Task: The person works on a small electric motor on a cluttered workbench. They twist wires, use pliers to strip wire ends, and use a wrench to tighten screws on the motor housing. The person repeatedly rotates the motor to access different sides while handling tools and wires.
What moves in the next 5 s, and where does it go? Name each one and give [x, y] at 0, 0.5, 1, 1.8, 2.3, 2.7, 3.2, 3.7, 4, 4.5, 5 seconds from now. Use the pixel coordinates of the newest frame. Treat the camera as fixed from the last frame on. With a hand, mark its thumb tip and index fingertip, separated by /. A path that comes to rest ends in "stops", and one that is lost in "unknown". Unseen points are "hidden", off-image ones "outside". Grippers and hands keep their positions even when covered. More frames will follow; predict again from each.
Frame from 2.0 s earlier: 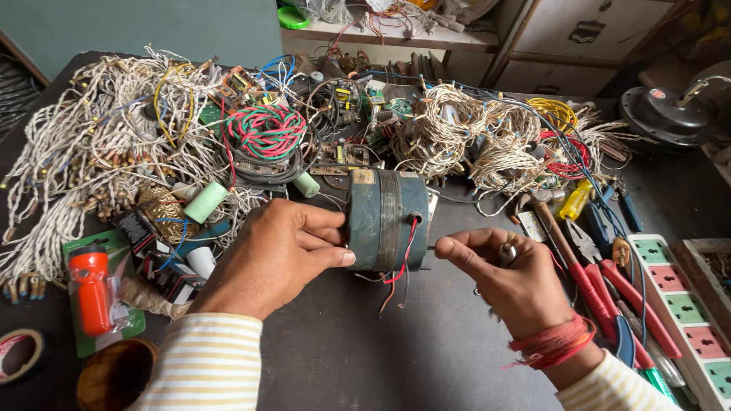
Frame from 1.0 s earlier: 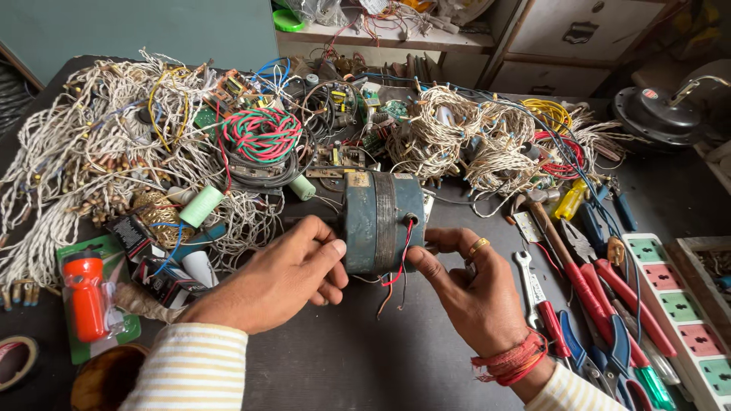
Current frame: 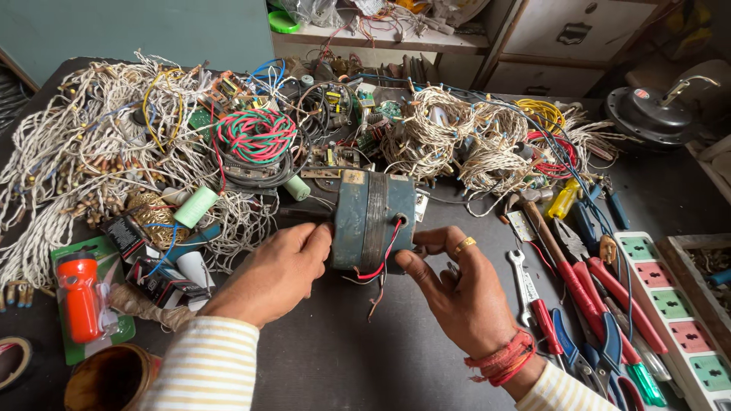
blue-grey electric motor: [373, 221] [373, 220] [377, 219] [379, 212] [385, 206] [385, 203] [383, 206] [381, 201] [385, 201] [391, 202] [393, 203]
small silver open-ended wrench: [455, 269] [462, 270] hidden hidden hidden [448, 276] [458, 258] [459, 274] [455, 282] [458, 283] [497, 247]
small metal nut: hidden hidden hidden hidden hidden hidden hidden [424, 228] [428, 233] [441, 226] [470, 275]
left hand: [329, 237]/[322, 259] [328, 225]/[317, 260] [329, 218]/[320, 236] [390, 217]/[348, 169] [412, 220]/[369, 178] [413, 230]/[385, 164] [407, 234]/[384, 171] [407, 230]/[383, 173] [413, 231]/[389, 173] stops
right hand: [402, 260]/[415, 248] [419, 252]/[415, 259] [423, 259]/[427, 256] [426, 239]/[436, 251] [427, 230]/[419, 264] [440, 227]/[427, 250] [431, 243]/[429, 238] [436, 219]/[420, 243] [446, 222]/[431, 241] [454, 218]/[437, 237] [476, 236]/[482, 234]

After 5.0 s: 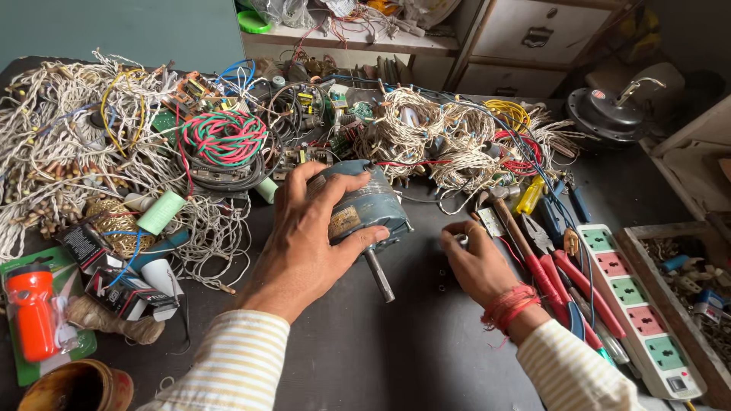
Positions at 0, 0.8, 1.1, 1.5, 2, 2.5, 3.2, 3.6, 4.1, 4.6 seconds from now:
small silver open-ended wrench: [463, 245] [464, 277] stops
red-handled combination pliers: [555, 269] [554, 268] [556, 268] [678, 164] [510, 293] [453, 304] [440, 301] [430, 303] [420, 316] [424, 325]
left hand: [384, 236]/[361, 175] [382, 240]/[360, 177] [382, 239]/[359, 175] [383, 239]/[360, 177] [385, 243]/[354, 180] [386, 239]/[356, 176] [403, 237]/[362, 175] [402, 228]/[383, 177] [403, 232]/[385, 182] [403, 236]/[385, 188]
right hand: [445, 236]/[451, 234] [559, 272]/[573, 262] [562, 264]/[582, 271] [682, 218]/[664, 239] [488, 296]/[485, 316] [439, 297]/[443, 325] [434, 284]/[428, 315] [413, 309]/[420, 326] [425, 318]/[408, 331] [401, 335]/[419, 308]

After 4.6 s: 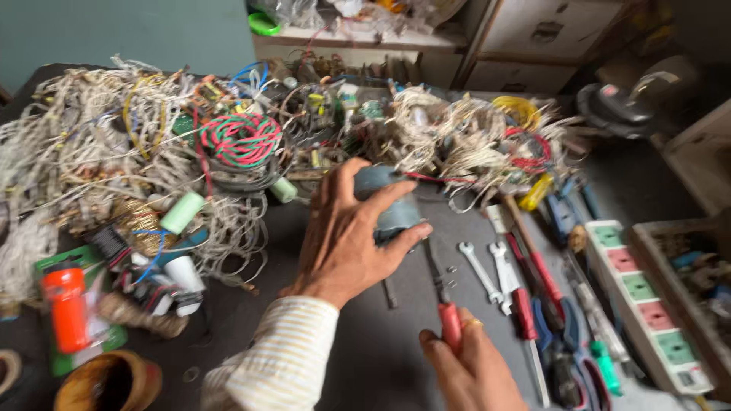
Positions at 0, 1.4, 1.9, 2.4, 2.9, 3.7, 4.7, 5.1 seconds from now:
blue-grey electric motor: [382, 208] [387, 196] [389, 203] [387, 211] [381, 195] [375, 191] [371, 179] [366, 191]
red-handled combination pliers: [449, 316] [439, 398] [486, 317] [473, 326] [478, 383] [467, 283] [544, 375] [564, 324]
long thin metal bolt: [429, 253] [439, 240] [436, 248] [425, 245] [431, 229] [430, 211] [477, 230] [498, 245]
left hand: [424, 232]/[406, 185] [429, 222]/[410, 175] [424, 227]/[410, 184] [430, 230]/[408, 188] [421, 207]/[389, 166] [419, 199]/[385, 166] [417, 184]/[376, 149] [396, 214]/[364, 158]
right hand: [421, 330]/[439, 304] [448, 392]/[444, 381] [493, 348]/[491, 347] [460, 345]/[460, 345] [455, 369]/[454, 368] [453, 297]/[460, 315] [504, 367]/[509, 357] [541, 343]/[550, 348]

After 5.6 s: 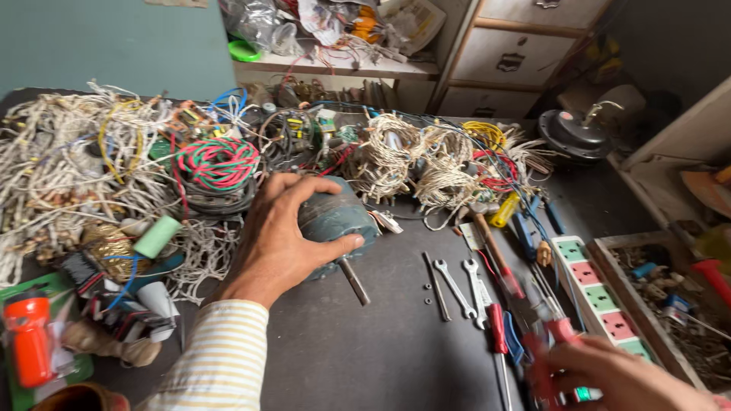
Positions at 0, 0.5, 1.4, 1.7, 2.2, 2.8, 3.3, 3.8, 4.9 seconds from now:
blue-grey electric motor: [331, 221] [331, 242] [316, 253] [323, 251] [339, 246] [333, 244] stops
small silver open-ended wrench: [455, 289] [455, 289] [455, 289] [455, 289] [455, 288] [456, 287] [411, 269] [388, 259] [395, 284]
red-handled combination pliers: [554, 333] [553, 299] [544, 307] stops
left hand: [356, 246]/[334, 194] [335, 280]/[346, 219] [312, 231]/[317, 197] [345, 226]/[319, 196] [359, 215]/[318, 190] [355, 212]/[310, 192] [350, 209]/[307, 195] stops
right hand: [556, 342]/[549, 371] [532, 303]/[550, 301] [384, 295]/[359, 292] [351, 304]/[352, 290] [375, 284]/[377, 269] [445, 294]/[462, 287] [405, 281]/[405, 263] [390, 268]/[382, 255] [379, 277]/[391, 275]

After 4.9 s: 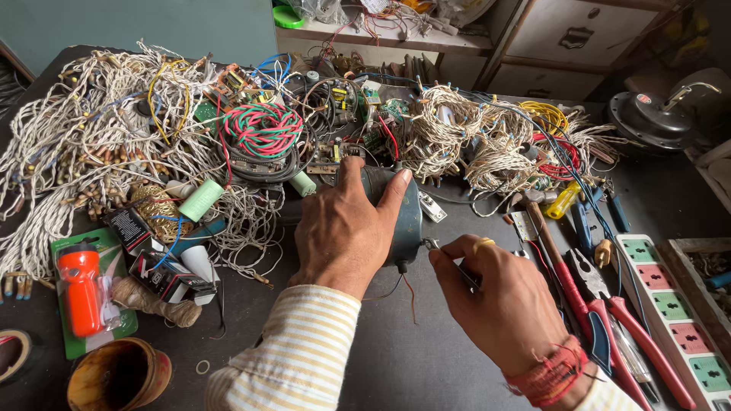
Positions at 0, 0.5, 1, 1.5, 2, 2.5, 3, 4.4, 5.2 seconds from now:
small silver open-ended wrench: [455, 266] [444, 260] [437, 268] [434, 298] [419, 301] [418, 278] [429, 237] hidden hidden
left hand: [408, 178]/[357, 167] [405, 176]/[362, 168] [404, 175]/[367, 166] [396, 169]/[371, 170] [396, 172]/[374, 168] [395, 170]/[374, 168] [396, 170]/[377, 170] [397, 171]/[370, 173] [400, 174]/[367, 170]
right hand: [434, 258]/[444, 256] [427, 257]/[439, 260] [429, 269]/[438, 267] [440, 286]/[422, 299] [416, 300]/[413, 299] [418, 302]/[414, 292] [448, 229]/[428, 218] [424, 265]/[419, 261] [430, 263]/[418, 255]

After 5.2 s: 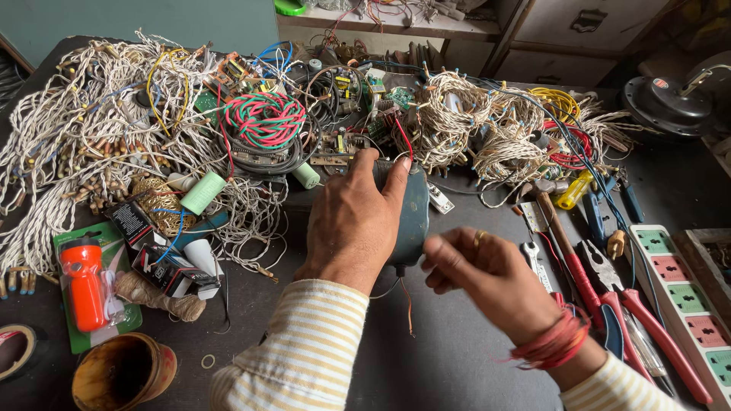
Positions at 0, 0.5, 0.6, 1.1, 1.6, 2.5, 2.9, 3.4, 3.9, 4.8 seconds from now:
right hand: [439, 253]/[426, 245] [442, 249]/[431, 243] [446, 258]/[438, 234] [454, 246]/[441, 231] [447, 244]/[433, 240] [444, 252]/[435, 243] [446, 247]/[434, 246] [444, 254]/[435, 241] [460, 233]/[437, 242] [435, 258]/[433, 247]

